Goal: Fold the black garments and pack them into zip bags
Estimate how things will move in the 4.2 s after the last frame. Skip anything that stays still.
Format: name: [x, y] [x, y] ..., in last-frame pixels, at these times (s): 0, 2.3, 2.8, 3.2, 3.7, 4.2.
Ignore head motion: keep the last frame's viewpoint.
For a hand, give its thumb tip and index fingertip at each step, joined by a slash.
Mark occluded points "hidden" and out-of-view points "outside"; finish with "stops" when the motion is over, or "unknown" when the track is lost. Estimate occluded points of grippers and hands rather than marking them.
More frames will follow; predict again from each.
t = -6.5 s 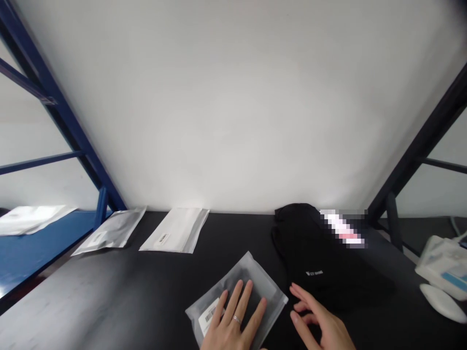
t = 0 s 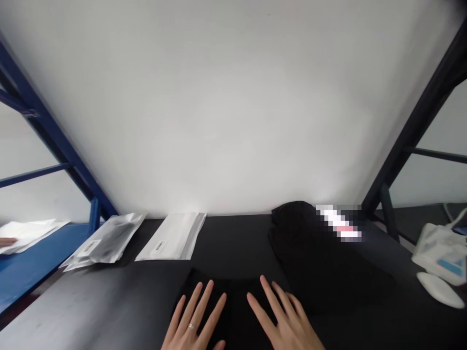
black garment: [237, 311] [237, 306] [236, 305] [235, 304] [236, 314] [230, 321]
left hand: [210, 327]/[225, 297] outside/[261, 343] unknown

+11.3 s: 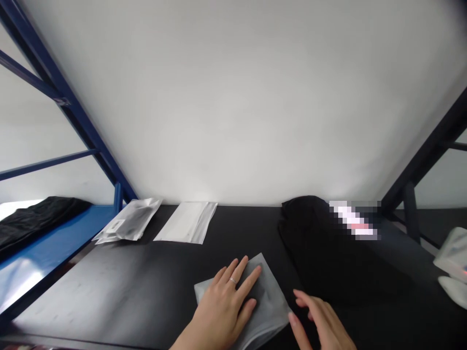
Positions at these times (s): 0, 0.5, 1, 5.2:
frosted zip bag with barcode label: [247, 303] [249, 300] [243, 306] [152, 220]
black garment: [330, 253] [330, 253] [330, 253] [250, 286]
left hand: [248, 296]/[261, 268] [251, 299]/[265, 261] [262, 264]/[265, 282] [191, 271]/[198, 262]

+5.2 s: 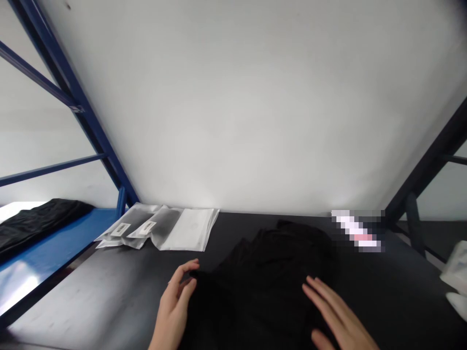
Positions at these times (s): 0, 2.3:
black garment: [252, 297] [243, 312]
left hand: [192, 279]/[199, 270] [190, 285]/[194, 298]
right hand: [312, 326]/[302, 287] [298, 290]/[303, 306]

